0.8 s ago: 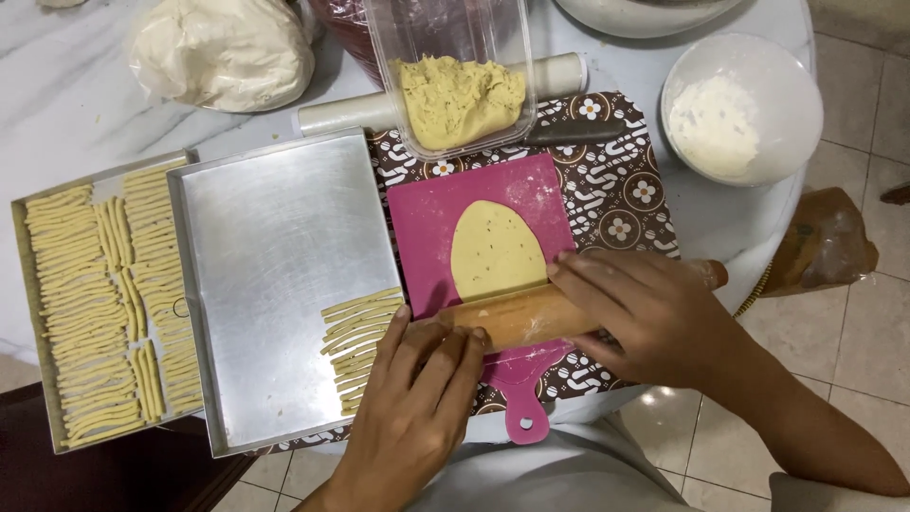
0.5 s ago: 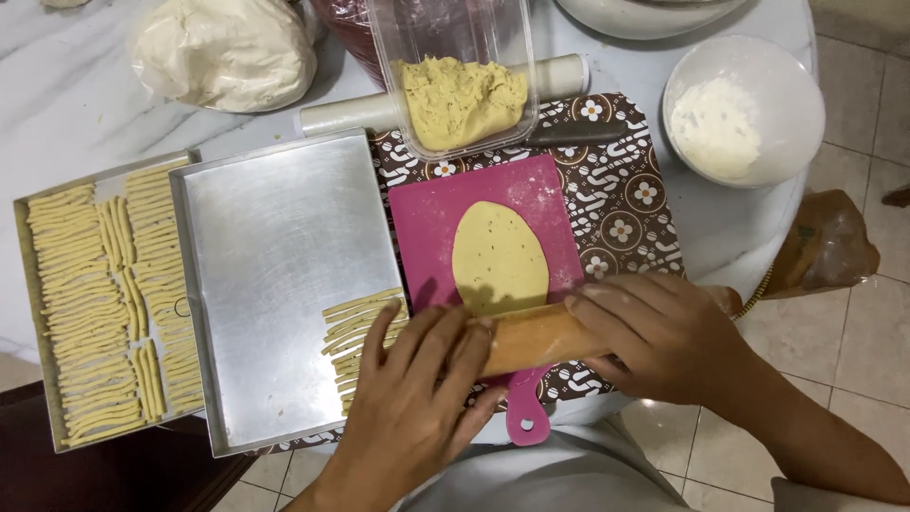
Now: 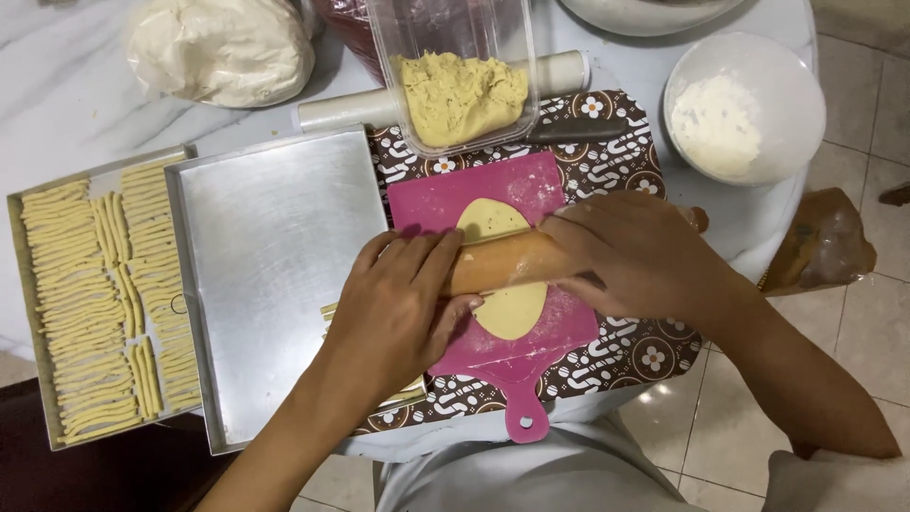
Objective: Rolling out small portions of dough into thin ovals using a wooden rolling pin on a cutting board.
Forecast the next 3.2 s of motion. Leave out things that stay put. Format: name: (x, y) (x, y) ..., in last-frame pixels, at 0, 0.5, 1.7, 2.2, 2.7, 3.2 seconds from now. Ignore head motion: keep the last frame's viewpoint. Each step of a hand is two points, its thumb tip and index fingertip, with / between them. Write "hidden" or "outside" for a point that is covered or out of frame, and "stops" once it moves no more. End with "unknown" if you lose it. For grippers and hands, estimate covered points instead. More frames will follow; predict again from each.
wooden rolling pin: (529, 257) (536, 272) (557, 313) (546, 283) (511, 193) (494, 186)
left hand: (473, 297)/(468, 231) (467, 309)/(466, 251) (502, 349)/(488, 296) (499, 351)/(481, 236) (441, 229)/(435, 171) (435, 231)/(415, 165)
right hand: (545, 281)/(545, 234) (555, 289)/(539, 258) (566, 323)/(560, 290) (564, 320)/(555, 252) (532, 224)/(520, 160) (515, 210)/(507, 165)

